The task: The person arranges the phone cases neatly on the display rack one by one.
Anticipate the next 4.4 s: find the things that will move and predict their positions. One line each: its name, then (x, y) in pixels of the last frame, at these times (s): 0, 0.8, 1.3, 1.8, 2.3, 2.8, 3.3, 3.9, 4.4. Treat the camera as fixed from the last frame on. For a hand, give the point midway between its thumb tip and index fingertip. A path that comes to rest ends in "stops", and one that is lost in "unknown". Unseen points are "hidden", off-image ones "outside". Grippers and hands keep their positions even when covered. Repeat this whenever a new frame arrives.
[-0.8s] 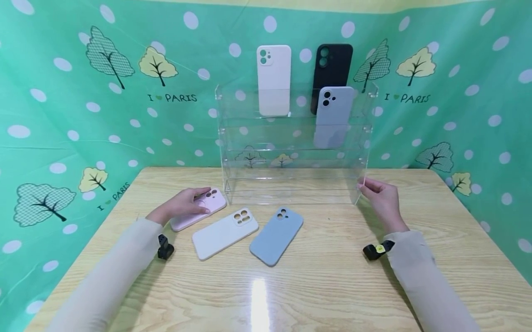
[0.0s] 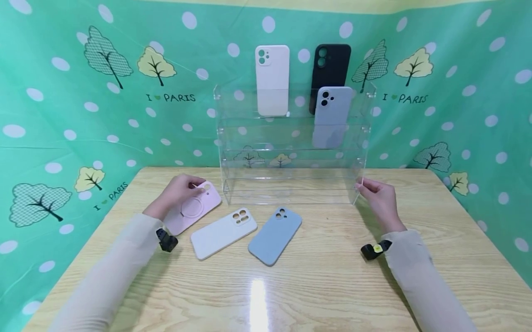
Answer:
pink phone case with ring: (193, 208) (190, 180) (229, 155) (250, 122) (265, 120) (270, 99) (265, 85) (267, 100) (269, 117)
left hand: (199, 185) (191, 153) (220, 125) (232, 95) (244, 95) (246, 71) (242, 57) (249, 75) (252, 93)

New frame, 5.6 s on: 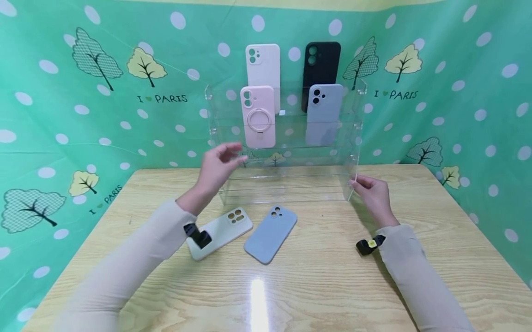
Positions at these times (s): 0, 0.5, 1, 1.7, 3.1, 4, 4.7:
cream phone case with large camera cutout: (220, 233) (220, 233) (220, 233) (222, 239) (248, 196) (308, 128) (320, 125)
left hand: (240, 151) (231, 212) (233, 219) (238, 219) (248, 165) (291, 97) (306, 100)

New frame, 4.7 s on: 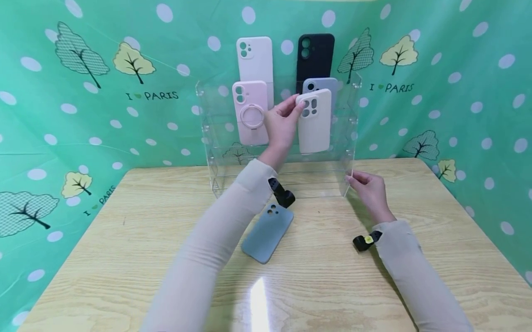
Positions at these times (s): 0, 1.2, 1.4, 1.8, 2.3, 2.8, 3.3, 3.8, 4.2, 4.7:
cream phone case with large camera cutout: (314, 121) (319, 142) stops
left hand: (299, 95) (308, 116) (307, 118) (305, 122) (299, 142) (279, 193) (271, 208) (274, 213) stops

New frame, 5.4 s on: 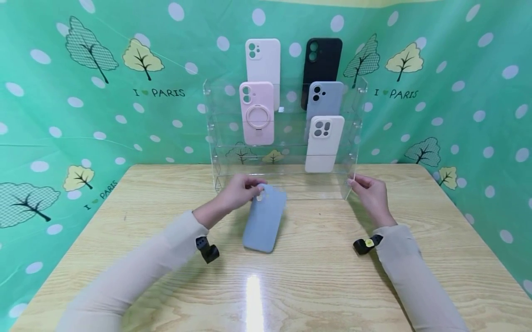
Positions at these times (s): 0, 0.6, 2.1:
gray-blue phone case: (265, 218) (258, 135) (261, 146)
left hand: (261, 185) (234, 104) (245, 119)

